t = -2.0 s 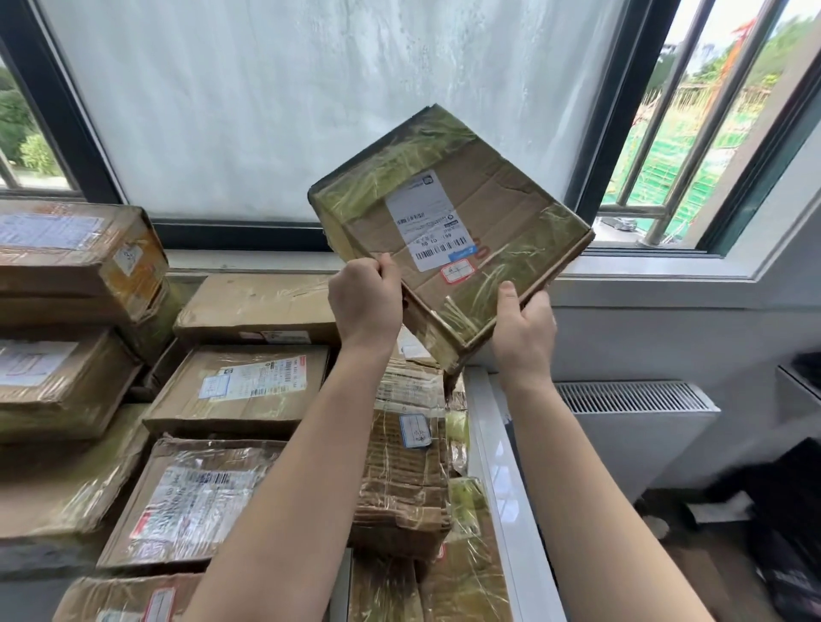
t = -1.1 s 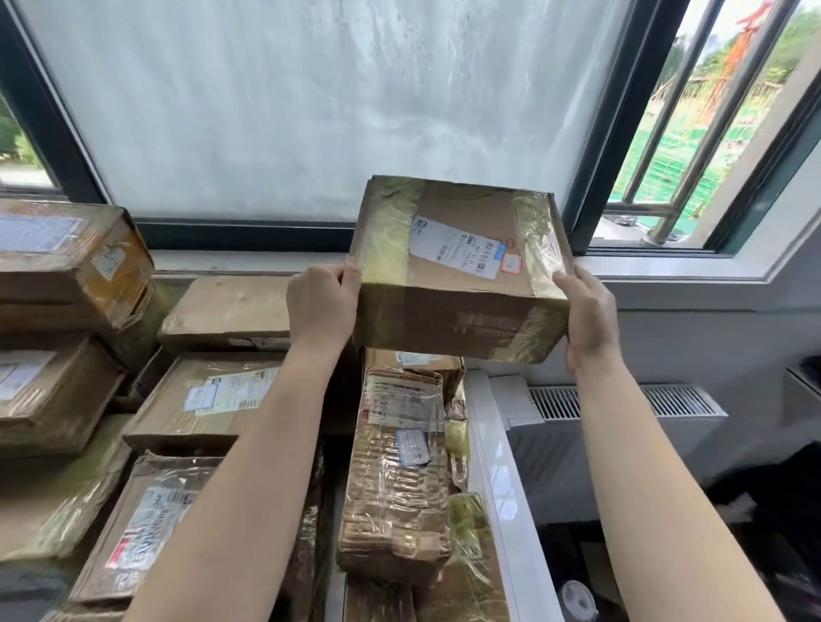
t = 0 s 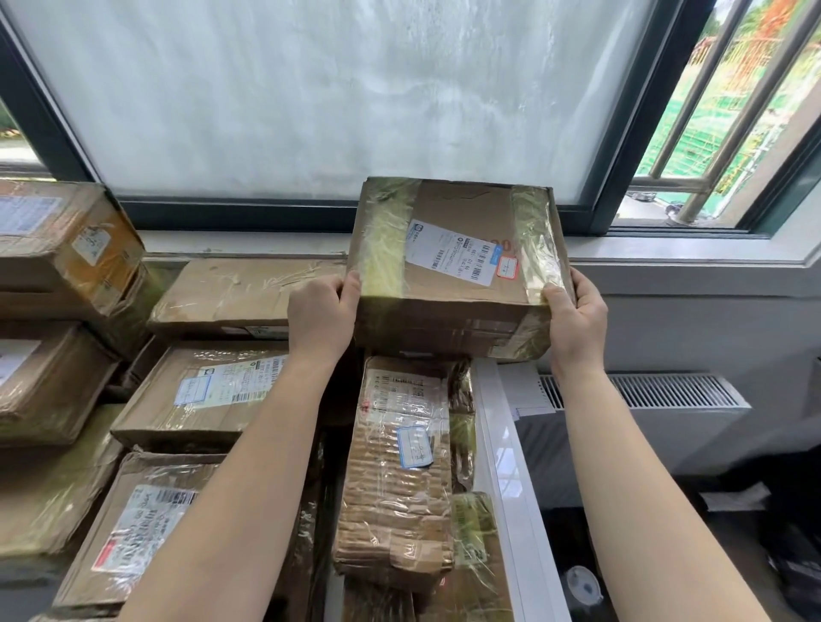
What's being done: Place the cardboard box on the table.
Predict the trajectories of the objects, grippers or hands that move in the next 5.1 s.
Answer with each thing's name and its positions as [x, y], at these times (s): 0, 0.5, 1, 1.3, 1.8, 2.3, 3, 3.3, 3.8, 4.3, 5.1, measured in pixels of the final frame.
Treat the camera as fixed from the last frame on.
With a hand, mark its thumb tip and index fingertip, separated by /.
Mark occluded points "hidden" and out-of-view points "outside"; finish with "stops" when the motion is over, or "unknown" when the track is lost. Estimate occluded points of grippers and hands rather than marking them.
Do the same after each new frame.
large cardboard box with yellow tape: [458, 265] [460, 276] [464, 284] [459, 289] [438, 285] [429, 288] [427, 283] [435, 268] stops
left hand: [353, 269]/[349, 310] [358, 269]/[351, 315] [355, 279]/[351, 320] [352, 277]/[348, 323] [327, 276]/[323, 321] [318, 273]/[320, 314] [314, 309]/[307, 334] [292, 401]/[283, 424] [222, 572]/[221, 549] outside outside
right hand: [547, 285]/[552, 271] [556, 289]/[568, 276] [558, 289]/[559, 277] [552, 286]/[556, 276] [527, 273]/[533, 265] [517, 276]/[528, 270] [538, 296]/[542, 288] [536, 349]/[541, 331] [415, 522]/[417, 489] outside outside

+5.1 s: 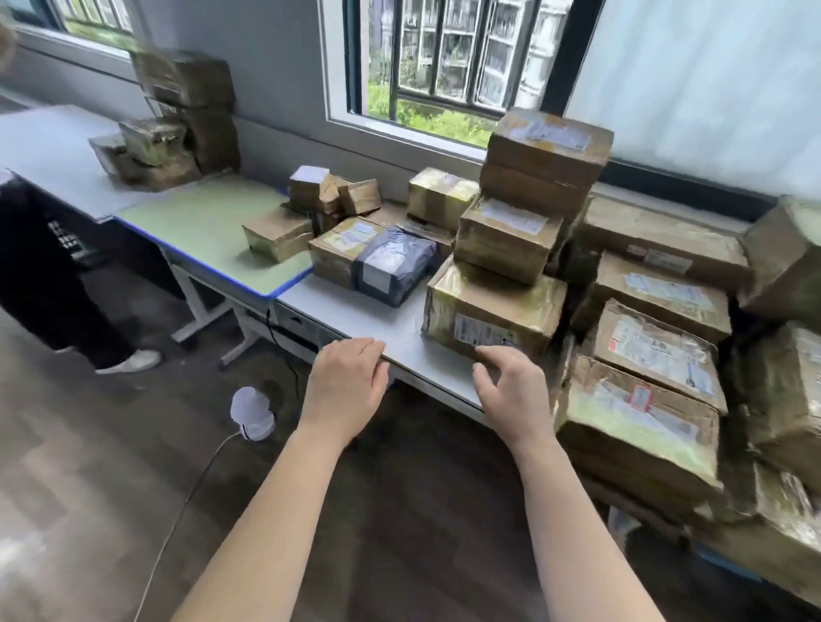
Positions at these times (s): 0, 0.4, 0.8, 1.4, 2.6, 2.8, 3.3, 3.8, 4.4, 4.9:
small square cardboard box with blue sticker: [278, 233] [278, 233] [278, 233] [278, 233] [283, 216] [275, 204] [278, 200] [289, 198] [291, 216] [316, 200]
left hand: [380, 369]/[378, 351] [303, 301]/[305, 291] [293, 236]/[295, 231] [267, 212]/[269, 218] [253, 216]/[262, 200] [251, 189]/[251, 196] [253, 169]/[233, 183] [265, 169]/[247, 185] [277, 174]/[281, 180] [281, 169]/[277, 183]
right hand: [479, 368]/[477, 350] [374, 307]/[381, 296] [345, 226]/[350, 220] [312, 214]/[316, 211] [288, 197]/[295, 198] [289, 180]/[291, 186] [282, 182]/[301, 187] [286, 197]/[305, 188] [298, 179]/[309, 186] [322, 182]/[349, 195]

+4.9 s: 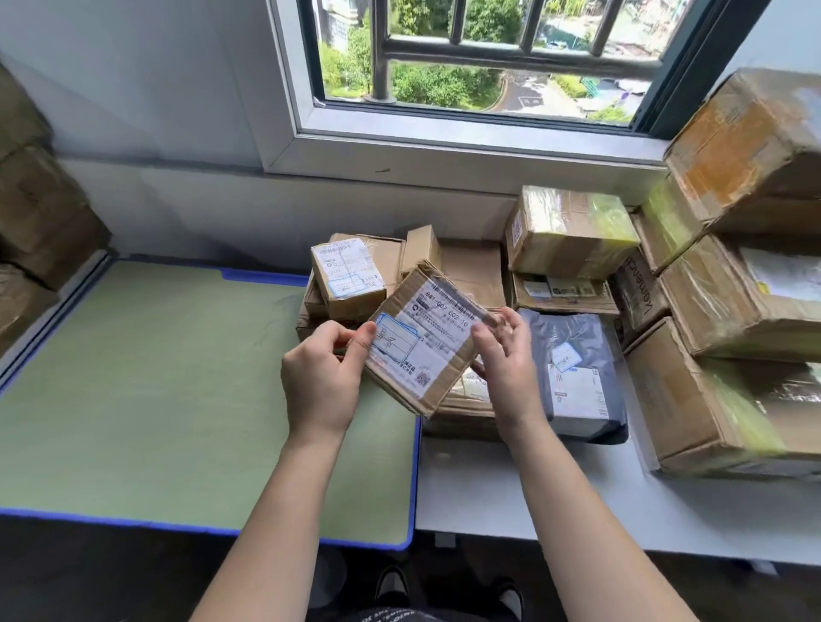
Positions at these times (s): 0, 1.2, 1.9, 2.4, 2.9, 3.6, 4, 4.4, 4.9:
small square cardboard box with blue sticker: [426, 337] outside outside outside outside outside outside stops
left hand: [368, 323]/[359, 348] outside outside outside outside outside outside outside outside
right hand: [473, 325]/[492, 310] outside outside outside outside outside outside outside outside

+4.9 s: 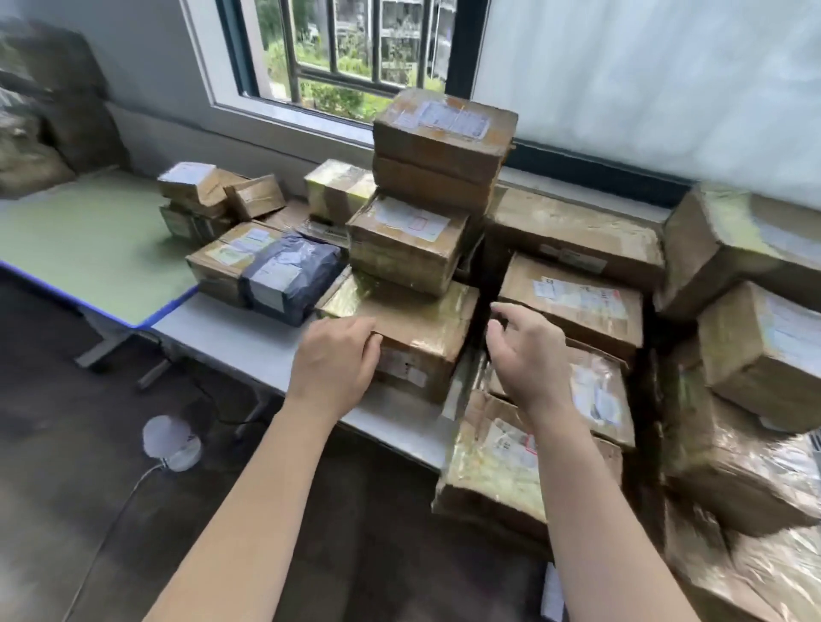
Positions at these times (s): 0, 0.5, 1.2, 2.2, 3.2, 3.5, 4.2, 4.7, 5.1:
small cardboard box with white label and blue sticker: [190, 182] [190, 182] [190, 182] [185, 186] [196, 189] [213, 183] [304, 181] [392, 214] [400, 212]
left hand: [373, 336]/[371, 335] [210, 305]/[210, 288] [148, 208]/[151, 205] [132, 184]/[140, 188] [126, 179]/[137, 185] [143, 176]/[155, 185] [238, 216]/[249, 218] [281, 259]/[285, 266] [283, 260]/[291, 264]
right hand: [495, 325]/[494, 307] [296, 288]/[301, 274] [215, 199]/[222, 197] [188, 180]/[194, 198] [186, 180]/[200, 184] [197, 180]/[210, 183] [296, 172]/[298, 170] [388, 199]/[398, 204] [395, 202]/[400, 209]

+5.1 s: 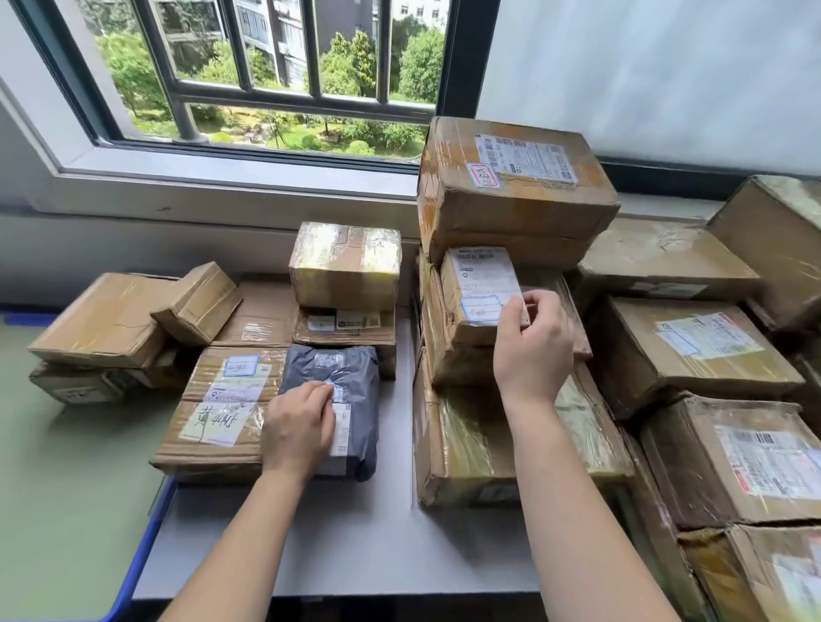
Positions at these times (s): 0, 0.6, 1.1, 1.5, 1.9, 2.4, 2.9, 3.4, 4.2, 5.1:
small cardboard box with red-bordered sticker: [198, 303] [198, 303] [198, 303] [198, 303] [198, 298] [192, 289] [193, 301] [193, 351] [182, 312] [496, 250]
left hand: [328, 404]/[330, 399] [328, 409]/[330, 398] [169, 368]/[176, 355] [72, 377]/[88, 370] [73, 395]/[87, 397] [96, 426]/[105, 435] [108, 421]/[121, 425] [44, 350]/[93, 347] [106, 323]/[117, 344] [351, 392]/[341, 394]
right hand: [522, 300]/[521, 304] [515, 295]/[516, 282] [265, 296]/[270, 296] [159, 301]/[192, 299] [164, 303]/[208, 301] [196, 305]/[183, 295] [212, 311]/[172, 307] [217, 315]/[179, 330] [169, 323]/[175, 308] [530, 266]/[511, 263]

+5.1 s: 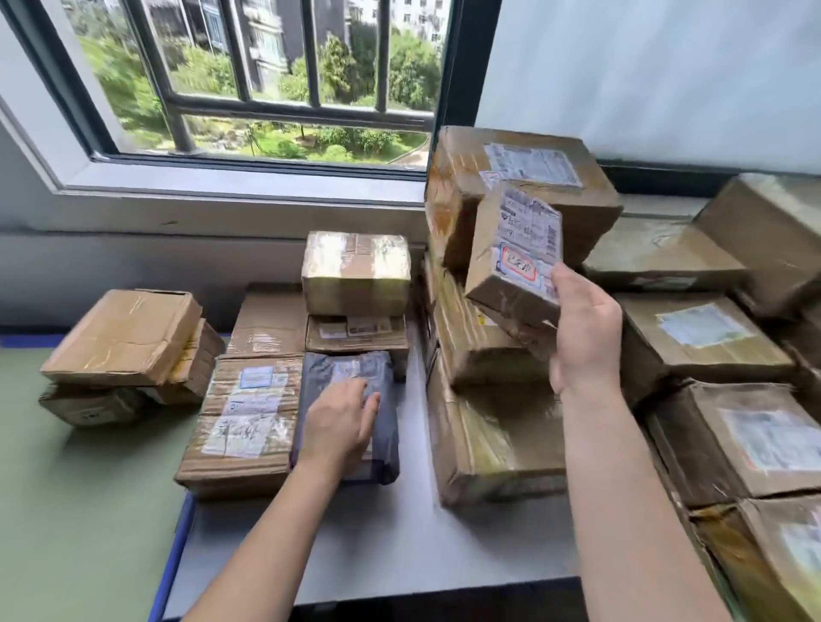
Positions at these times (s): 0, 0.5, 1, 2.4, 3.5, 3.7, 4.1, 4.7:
small cardboard box with red-bordered sticker: [516, 254] [585, 265] [573, 287] [521, 274] hidden hidden hidden hidden
flat cardboard box with clear tape: [123, 337] [123, 337] [123, 337] [123, 337] [123, 337] [123, 337] [125, 334] [127, 314]
left hand: [376, 397]/[363, 400] [379, 402]/[363, 406] [378, 403]/[363, 401] [373, 408]/[362, 400] [91, 390]/[96, 385] [53, 386]/[60, 381] [12, 386]/[18, 379] [40, 355]/[33, 313]
right hand: [553, 268]/[534, 266] [639, 275]/[616, 274] [624, 288]/[605, 289] [585, 266]/[570, 278] [199, 329]/[203, 323] [139, 364]/[157, 341] [133, 379]/[151, 349] [153, 316]/[157, 306]

